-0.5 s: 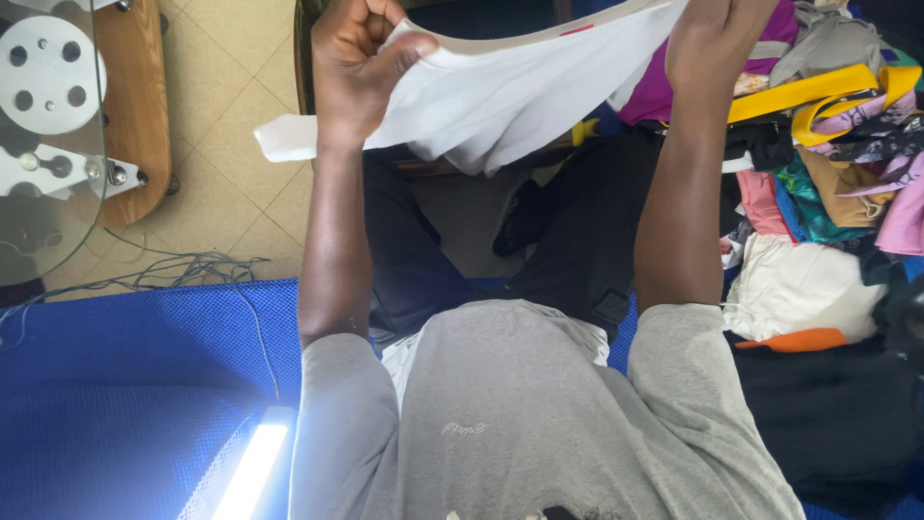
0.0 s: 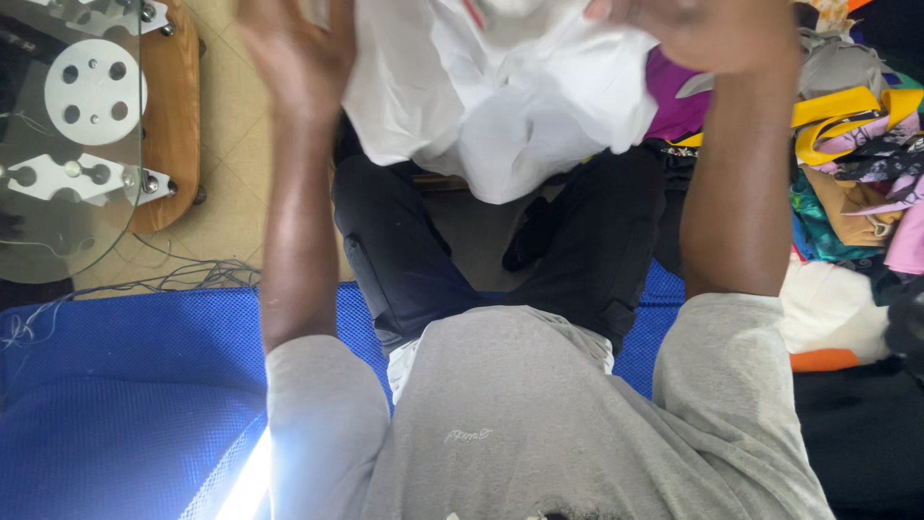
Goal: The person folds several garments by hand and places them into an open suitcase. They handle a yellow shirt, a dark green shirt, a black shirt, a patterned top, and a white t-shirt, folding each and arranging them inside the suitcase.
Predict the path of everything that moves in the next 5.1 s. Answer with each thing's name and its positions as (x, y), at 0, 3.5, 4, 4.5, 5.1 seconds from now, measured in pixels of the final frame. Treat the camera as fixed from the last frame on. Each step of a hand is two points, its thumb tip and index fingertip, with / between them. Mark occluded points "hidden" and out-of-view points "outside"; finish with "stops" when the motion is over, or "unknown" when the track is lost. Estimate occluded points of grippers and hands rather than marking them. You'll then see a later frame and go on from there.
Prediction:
white t-shirt with red print: (498, 87) (538, 64) (537, 39) (470, 59) (474, 72)
left hand: outside/(313, 1) outside/(294, 7) outside outside (331, 27)/(336, 17)

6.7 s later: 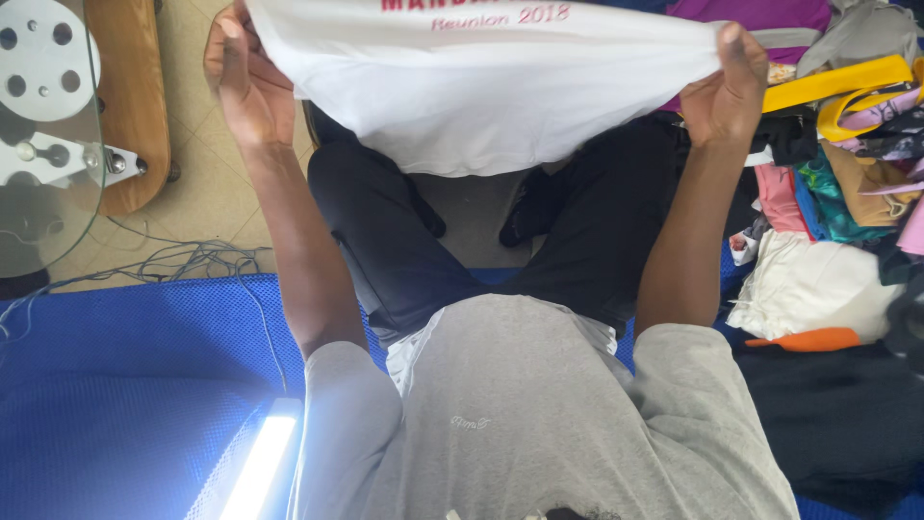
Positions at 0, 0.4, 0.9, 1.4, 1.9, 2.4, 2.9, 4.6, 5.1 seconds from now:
white t-shirt with red print: (484, 79) (493, 92) (491, 47) (478, 133) (469, 127) hidden hidden (526, 88) (492, 67)
left hand: (278, 40)/(291, 50) (293, 40)/(309, 55) (249, 47)/(248, 54) (313, 201)/(304, 197) (246, 140)/(244, 136) unknown
right hand: (728, 35)/(702, 38) (697, 36)/(680, 53) (732, 32)/(759, 21) (639, 196)/(642, 189) (691, 106)/(701, 102) unknown

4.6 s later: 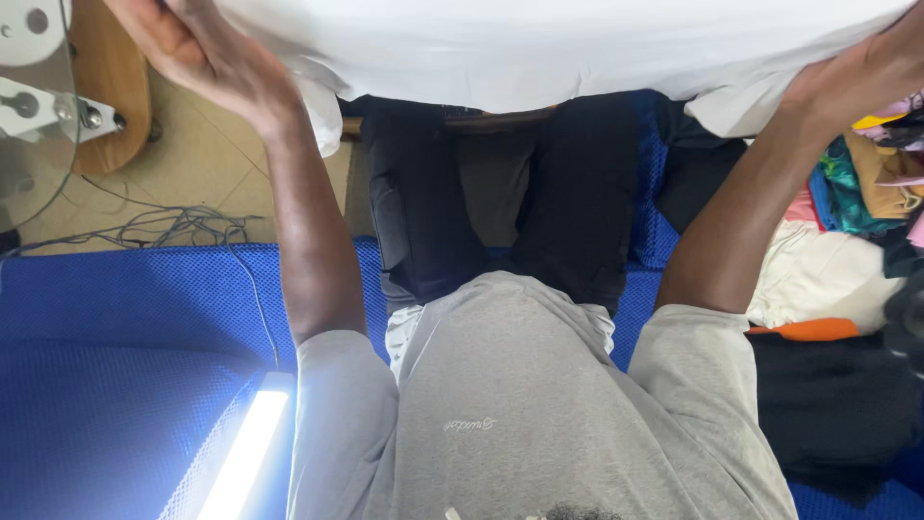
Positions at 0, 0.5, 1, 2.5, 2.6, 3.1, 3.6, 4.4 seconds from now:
white t-shirt with red print: (541, 51) (505, 27) (473, 6) (531, 73) (531, 73) (535, 32) (571, 23) (582, 45)

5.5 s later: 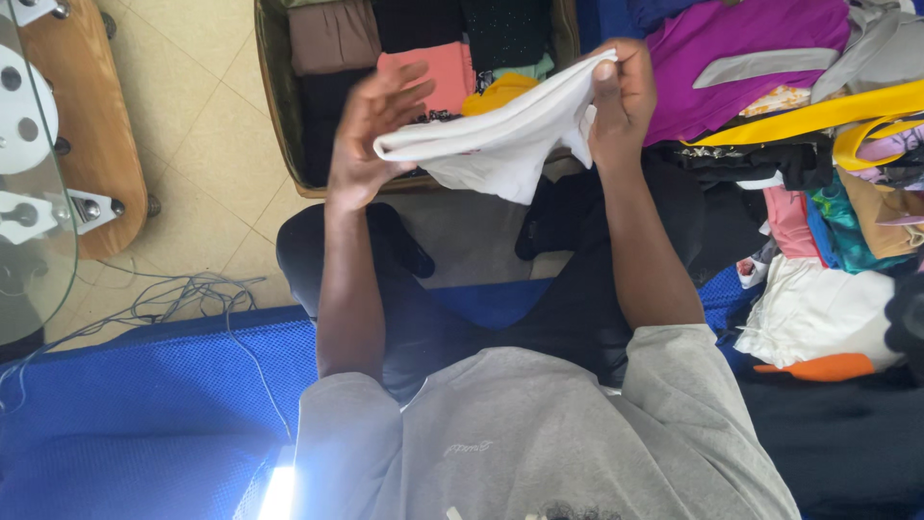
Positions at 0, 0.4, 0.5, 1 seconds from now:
white t-shirt with red print: (498, 133) (457, 129) (447, 127) (486, 126)
left hand: (417, 152)/(397, 88) (374, 115)/(404, 108) (365, 115)/(394, 109) (391, 98)/(426, 90)
right hand: (600, 71)/(593, 65) (546, 90)/(549, 66) (535, 93)/(536, 74) (570, 61)/(561, 66)

